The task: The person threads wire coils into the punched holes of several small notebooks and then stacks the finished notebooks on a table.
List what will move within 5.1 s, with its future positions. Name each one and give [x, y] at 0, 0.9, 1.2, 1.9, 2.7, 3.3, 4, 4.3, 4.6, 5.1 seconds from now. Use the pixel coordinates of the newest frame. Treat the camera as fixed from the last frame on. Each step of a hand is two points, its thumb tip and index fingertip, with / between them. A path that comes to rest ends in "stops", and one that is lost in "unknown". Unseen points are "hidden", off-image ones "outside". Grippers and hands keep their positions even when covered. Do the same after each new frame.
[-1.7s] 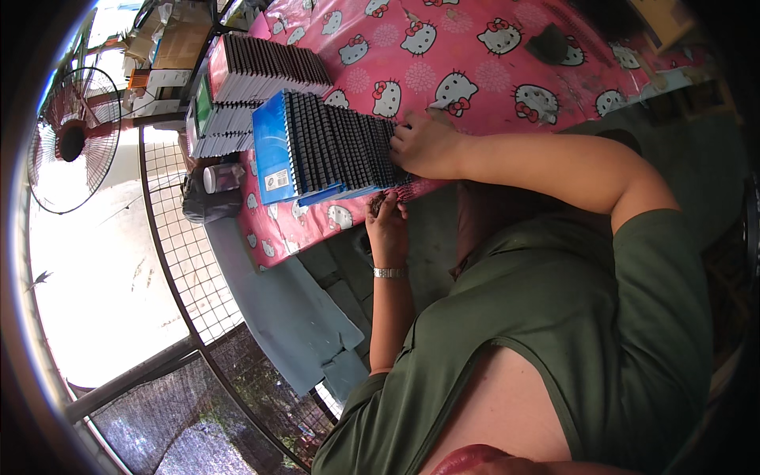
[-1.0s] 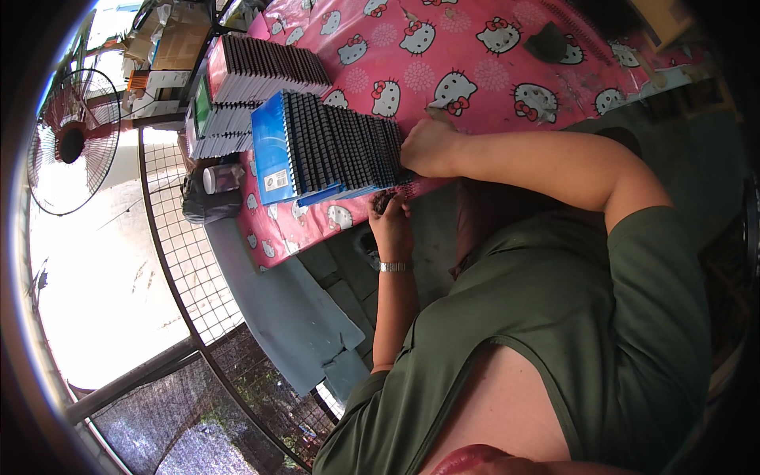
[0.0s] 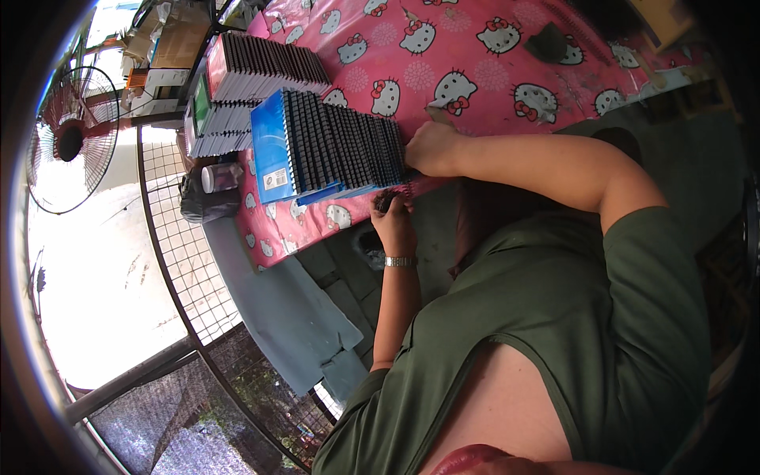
blue-handled cutting pliers: hidden hidden [409, 166] [416, 173] [454, 148] [450, 147] [452, 146] [449, 139] [368, 155] [346, 175]
bunch of black coil offcuts: [385, 202] [392, 197] [394, 195] [403, 192] [387, 211] [391, 195] hidden hidden hidden hidden
left hand: [401, 195]/[392, 194] [410, 190]/[396, 190] [411, 189]/[398, 189] [416, 186]/[401, 187] [394, 202]/[385, 201] [400, 187]/[393, 188] [325, 282]/[345, 280] [265, 244]/[261, 239] [265, 141]/[253, 137] [310, 141]/[289, 125]
right hand: [425, 163]/[428, 161] [425, 165]/[428, 163] [420, 156]/[418, 150] [427, 162]/[426, 158] [457, 151]/[446, 135] [455, 150]/[446, 136] [456, 151]/[446, 137] [454, 146]/[440, 125] [376, 175]/[356, 138] [356, 196]/[335, 161]

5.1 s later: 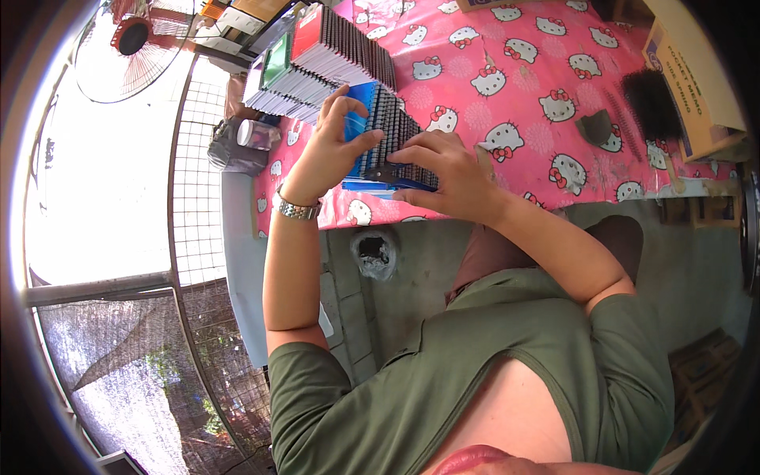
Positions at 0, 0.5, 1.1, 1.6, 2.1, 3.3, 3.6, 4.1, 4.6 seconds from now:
blue-handled cutting pliers: [400, 177] [412, 176] [414, 176] [414, 175] [412, 173] [422, 169] [415, 175] [415, 174] [425, 182]
left hand: [378, 136]/[365, 114] [381, 148]/[361, 117] [375, 154]/[357, 106] [377, 155]/[355, 103] [373, 155]/[355, 100] [373, 159]/[357, 93] [381, 163]/[356, 88] [377, 163]/[364, 83] [375, 165]/[365, 85]
right hand: [402, 198]/[396, 162] [405, 197]/[404, 175] [409, 193]/[406, 164] [409, 190]/[410, 166] [410, 191]/[407, 163] [417, 188]/[415, 163] [408, 194]/[407, 181] [415, 192]/[411, 169] [421, 202]/[417, 174]

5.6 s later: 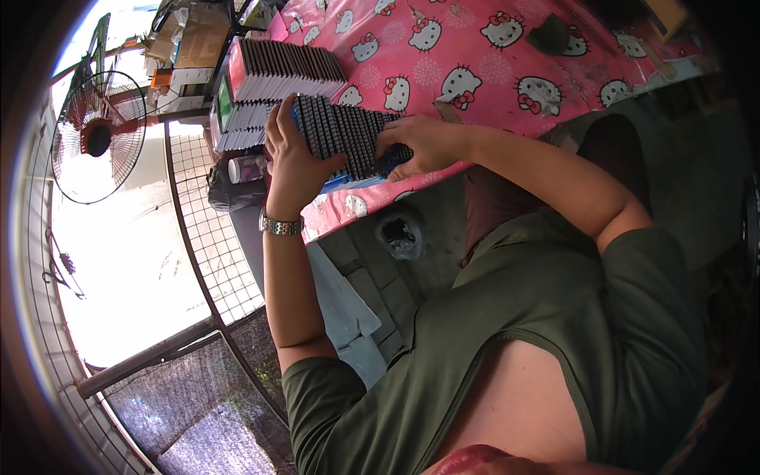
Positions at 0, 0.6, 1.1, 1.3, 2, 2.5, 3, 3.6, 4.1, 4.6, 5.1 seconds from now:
blue-handled cutting pliers: [393, 158] [391, 175] [398, 163] [393, 168] [396, 161] [400, 161] [404, 164] [399, 166] [397, 178] [406, 169] [406, 169]
left hand: [337, 160]/[291, 97] [336, 159]/[288, 98] [342, 188]/[362, 163] [337, 200]/[359, 163] [342, 191]/[367, 163] [345, 185]/[370, 161] [350, 192]/[375, 163] [356, 185]/[373, 167] [358, 184]/[370, 170] [356, 191]/[376, 169] [363, 188]/[377, 169]
right hand: [393, 181]/[382, 161] [388, 184]/[385, 172] [401, 184]/[386, 157] [397, 186]/[382, 160] [396, 179]/[389, 161] [398, 178]/[395, 161] [407, 184]/[399, 161] [402, 184]/[404, 178] [404, 192]/[401, 181] [407, 187]/[400, 168] [403, 185]/[403, 169]

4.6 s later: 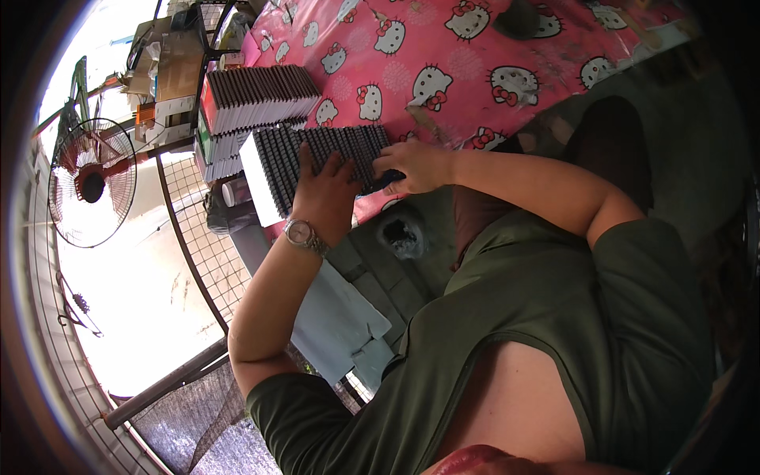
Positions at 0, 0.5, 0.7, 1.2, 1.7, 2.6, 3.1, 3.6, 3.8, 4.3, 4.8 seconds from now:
left hand: [338, 209]/[356, 184] [344, 206]/[357, 184] [341, 212]/[359, 182] [349, 204]/[359, 185] [352, 201]/[364, 181] [354, 198]/[370, 175] [346, 200]/[362, 180] [351, 199]/[374, 174] [349, 200]/[371, 177] [357, 195]/[374, 176] [362, 192]/[380, 173]
right hand: [389, 198]/[380, 179] [385, 196]/[384, 179] [385, 200]/[388, 189] [391, 202]/[390, 188] [398, 194]/[387, 173] [402, 194]/[389, 173] [401, 192]/[388, 171] [402, 190]/[391, 169] [403, 190]/[393, 169] [405, 191]/[393, 169] [407, 185]/[395, 163]

